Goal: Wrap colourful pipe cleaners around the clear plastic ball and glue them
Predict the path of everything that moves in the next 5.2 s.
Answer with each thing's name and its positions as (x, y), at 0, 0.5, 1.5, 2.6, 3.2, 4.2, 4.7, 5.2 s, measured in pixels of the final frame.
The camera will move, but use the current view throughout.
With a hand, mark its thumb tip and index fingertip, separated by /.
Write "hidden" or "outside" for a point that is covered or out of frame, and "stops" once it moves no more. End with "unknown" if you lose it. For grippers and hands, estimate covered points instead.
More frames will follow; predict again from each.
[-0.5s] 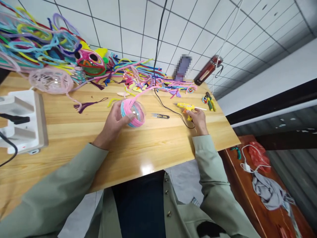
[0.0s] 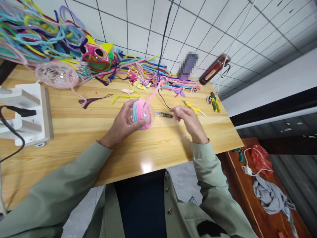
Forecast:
clear plastic ball wrapped in pink and blue pipe cleaners: (143, 115) (144, 116) (145, 117) (141, 112) (142, 113) (144, 110) (156, 110) (156, 106)
pink pipe cleaner: (152, 96) (153, 90) (153, 93) (151, 95) (151, 92) (149, 100) (162, 103) (161, 101)
left hand: (146, 121)/(139, 101) (149, 123)/(143, 106) (151, 127)/(144, 108) (148, 124)/(139, 102) (148, 124)/(139, 102) (151, 130)/(137, 87) (163, 131)/(148, 87) (160, 122)/(150, 85)
right hand: (174, 107)/(172, 113) (145, 102)/(147, 104) (143, 105)/(148, 105) (150, 109)/(150, 107) (147, 116)/(144, 110) (152, 136)/(144, 99) (152, 136)/(158, 97) (151, 131)/(156, 94)

